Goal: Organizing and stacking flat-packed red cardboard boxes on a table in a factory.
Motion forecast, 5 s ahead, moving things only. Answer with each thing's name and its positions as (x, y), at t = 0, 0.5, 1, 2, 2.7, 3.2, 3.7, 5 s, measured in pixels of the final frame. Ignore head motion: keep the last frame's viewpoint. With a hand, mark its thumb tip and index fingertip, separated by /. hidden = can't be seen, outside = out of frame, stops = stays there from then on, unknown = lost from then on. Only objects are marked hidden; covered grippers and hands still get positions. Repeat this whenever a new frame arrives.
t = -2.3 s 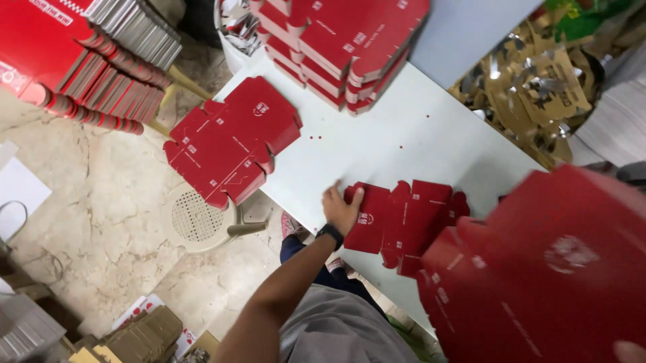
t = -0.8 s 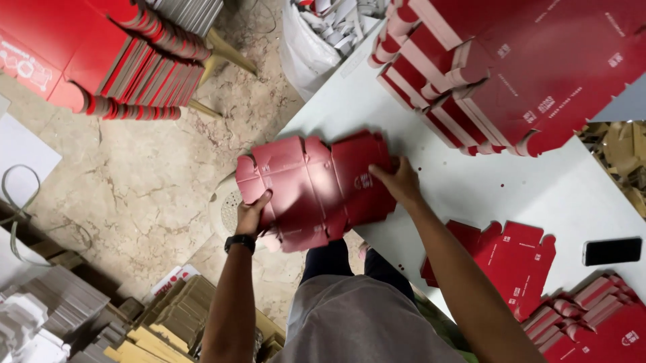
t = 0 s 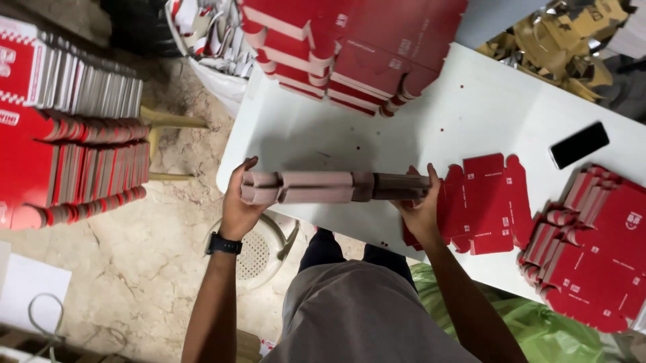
thick stack of flat red boxes: (333, 187) (334, 191) (332, 189) (345, 182) outside outside outside outside
left hand: (278, 193)/(251, 159) (283, 201)/(254, 157) (279, 194)/(253, 156) (279, 189)/(259, 157) outside outside (298, 24)/(263, 22) (445, 201)/(425, 192)
right hand: (386, 198)/(430, 166) (399, 204)/(427, 174) (408, 207)/(433, 174) (419, 201)/(435, 182) outside outside (491, 257)/(494, 251) (625, 286)/(643, 289)

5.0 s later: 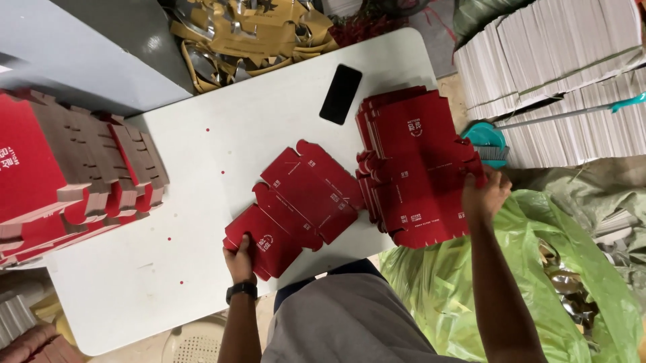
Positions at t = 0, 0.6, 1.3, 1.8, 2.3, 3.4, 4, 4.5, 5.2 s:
thin stack of flat red boxes: (293, 210) (288, 217) (427, 172) (425, 171) (425, 171) (425, 171) hidden hidden hidden
left hand: (251, 234)/(238, 234) (209, 261)/(187, 258) (431, 114)/(414, 83) (355, 95)/(330, 74) (368, 81)/(346, 66) (327, 84)/(338, 57) (409, 105)/(402, 96) (414, 117)/(394, 103) (416, 113)/(400, 106)
right hand: (468, 176)/(483, 168) (421, 196)/(450, 151) (452, 227)/(462, 237) (444, 231)/(445, 230) (444, 234)/(441, 230) (440, 228)/(436, 227) (442, 226)/(440, 225) (444, 222)/(443, 222) (440, 223)/(438, 216)

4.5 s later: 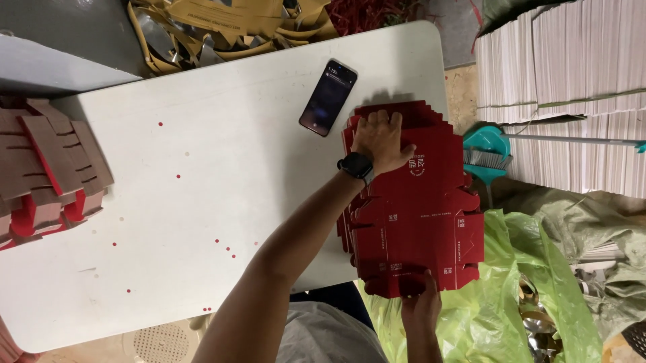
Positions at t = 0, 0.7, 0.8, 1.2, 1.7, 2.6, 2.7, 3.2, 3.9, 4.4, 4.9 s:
stack of flat red boxes: (416, 212) (414, 209) (416, 208) (417, 210) (416, 211) (421, 313) (404, 313) (216, 271) (201, 292) (215, 263) (228, 255)
left hand: (415, 147)/(394, 124) (417, 146)/(400, 134) (420, 144)/(401, 130) (430, 158)/(408, 133) (433, 156)/(425, 116) (386, 324)/(375, 293) (337, 316)/(338, 274) (160, 288)/(127, 267) (151, 292)/(98, 275) (154, 280)/(127, 269) (167, 286)/(147, 268)
right hand: (427, 271)/(426, 266) (422, 271)/(422, 259) (423, 270)/(422, 259) (423, 269)/(421, 260) (425, 269)/(421, 260) (452, 331)/(447, 305) (447, 329)/(456, 307) (298, 278)/(316, 253) (270, 291)/(277, 269) (291, 264)/(296, 247) (285, 165)/(307, 153)

